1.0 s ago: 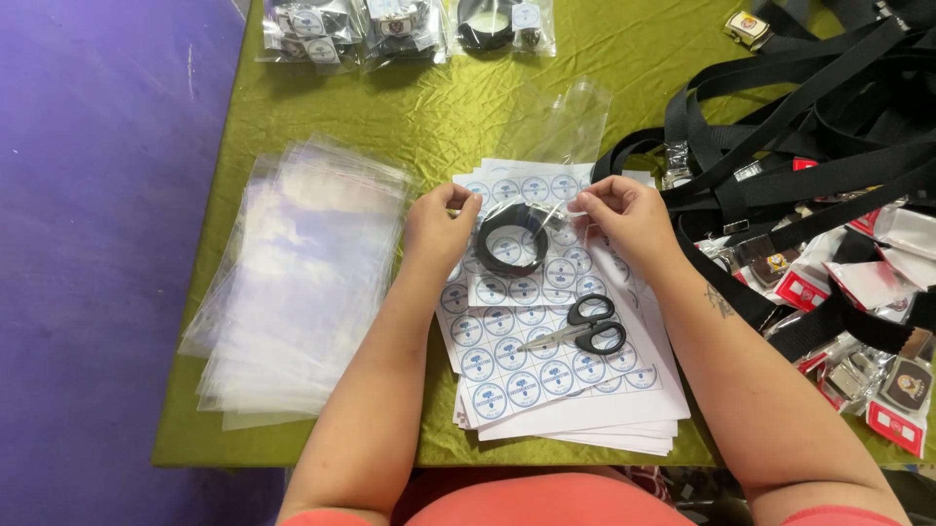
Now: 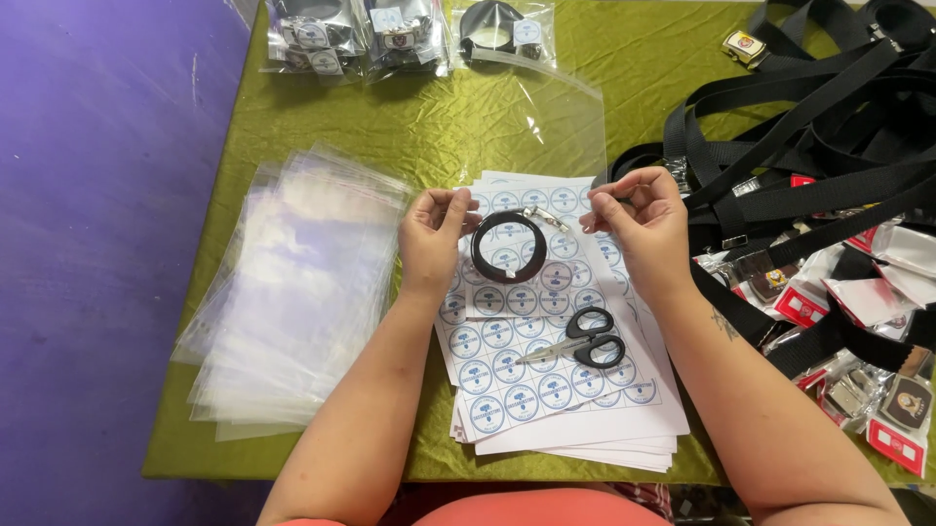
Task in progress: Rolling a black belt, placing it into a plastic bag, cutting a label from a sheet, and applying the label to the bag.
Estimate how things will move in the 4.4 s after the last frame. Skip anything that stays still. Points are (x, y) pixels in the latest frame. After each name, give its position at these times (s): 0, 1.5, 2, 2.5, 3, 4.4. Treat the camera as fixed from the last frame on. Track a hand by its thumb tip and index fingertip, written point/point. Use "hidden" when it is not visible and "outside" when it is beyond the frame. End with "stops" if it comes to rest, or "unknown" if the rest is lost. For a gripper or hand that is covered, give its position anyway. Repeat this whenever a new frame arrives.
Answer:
clear plastic bag with rolled black belt: (521, 231) (527, 189) (535, 212) (535, 225) (537, 206) (497, 7)
left hand: (467, 190)/(468, 201) (494, 201)/(502, 175) (490, 203)/(486, 184) (486, 205)/(496, 195) (510, 217)/(502, 205) (526, 243)/(525, 213)
right hand: (600, 195)/(620, 188) (623, 186)/(606, 191) (567, 220)/(559, 222) (581, 209)/(568, 198) (579, 202)/(570, 197) (525, 4)/(538, 11)

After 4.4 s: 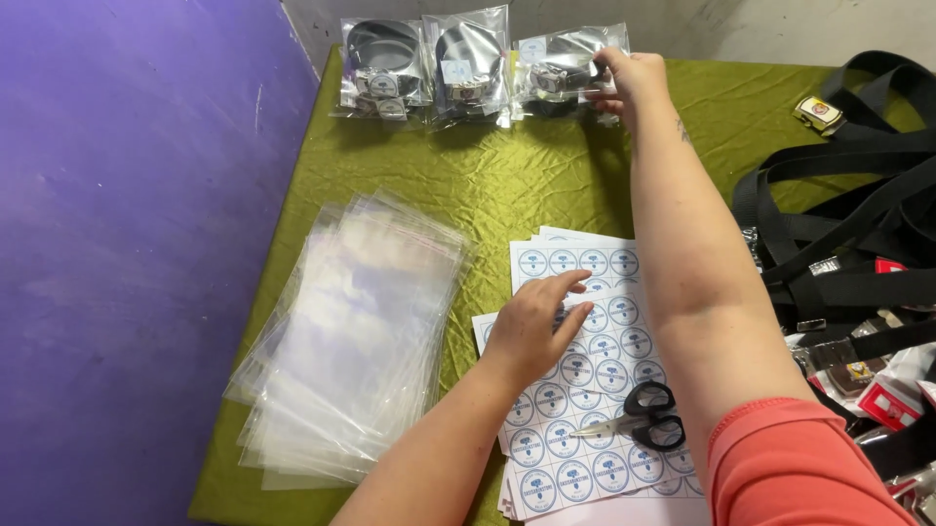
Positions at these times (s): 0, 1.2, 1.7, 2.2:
clear plastic bag with rolled black belt: (567, 64) (563, 72) (578, 86) (578, 86)
left hand: (590, 308)/(589, 276) (592, 312)/(593, 280) (589, 313)/(589, 288) (578, 321)/(580, 299)
right hand: (595, 62)/(607, 68) (571, 66)/(583, 32) (787, 103)/(791, 53) unknown

